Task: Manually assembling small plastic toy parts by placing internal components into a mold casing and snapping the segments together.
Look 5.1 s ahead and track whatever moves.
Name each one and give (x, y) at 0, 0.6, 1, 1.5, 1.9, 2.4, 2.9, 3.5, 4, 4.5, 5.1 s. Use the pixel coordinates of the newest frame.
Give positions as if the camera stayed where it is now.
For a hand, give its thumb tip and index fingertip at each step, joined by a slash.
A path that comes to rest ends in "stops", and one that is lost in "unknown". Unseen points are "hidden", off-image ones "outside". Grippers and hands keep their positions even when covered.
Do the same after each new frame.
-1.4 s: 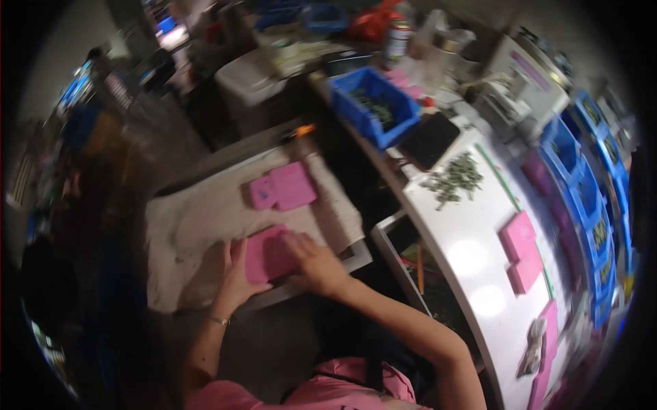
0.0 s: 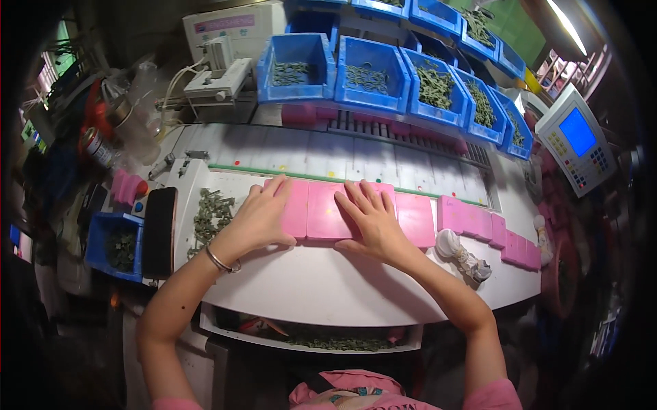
small pink mold block: hidden hidden hidden (145, 361) (145, 344) (160, 341) hidden hidden (301, 253) stops
left hand: (287, 245)/(288, 186) (313, 242)/(305, 178) (279, 256)/(270, 222) (167, 357)/(141, 353) (178, 344)/(137, 321) (190, 355)/(165, 331) (189, 357)/(157, 337) (310, 281)/(314, 230) (298, 278)/(289, 231) (308, 293)/(292, 257) (308, 333)/(287, 307)
right hand: (339, 247)/(340, 194) (379, 247)/(395, 199) (381, 244)/(393, 199) (315, 297)/(292, 271) (282, 342)/(264, 330) (317, 344)/(307, 330) (331, 347)/(320, 335) (366, 342)/(358, 330) (440, 294)/(438, 285) (572, 187)/(581, 187) (552, 183)/(558, 187)

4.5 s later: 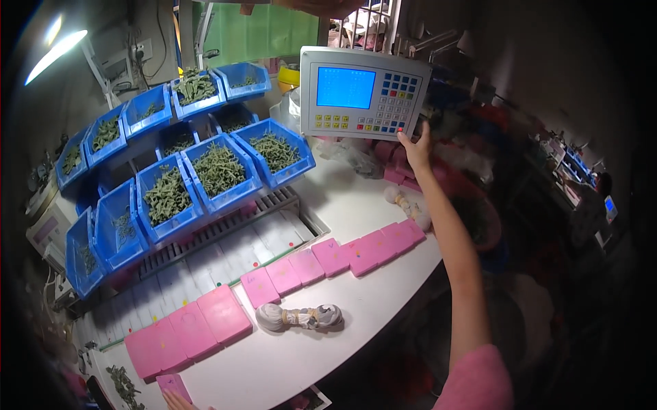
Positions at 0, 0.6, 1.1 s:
left hand: (208, 408)/(171, 392) outside (244, 406)/(217, 404)
right hand: (396, 134)/(409, 123) (372, 149)/(385, 145) (319, 276)/(320, 277)

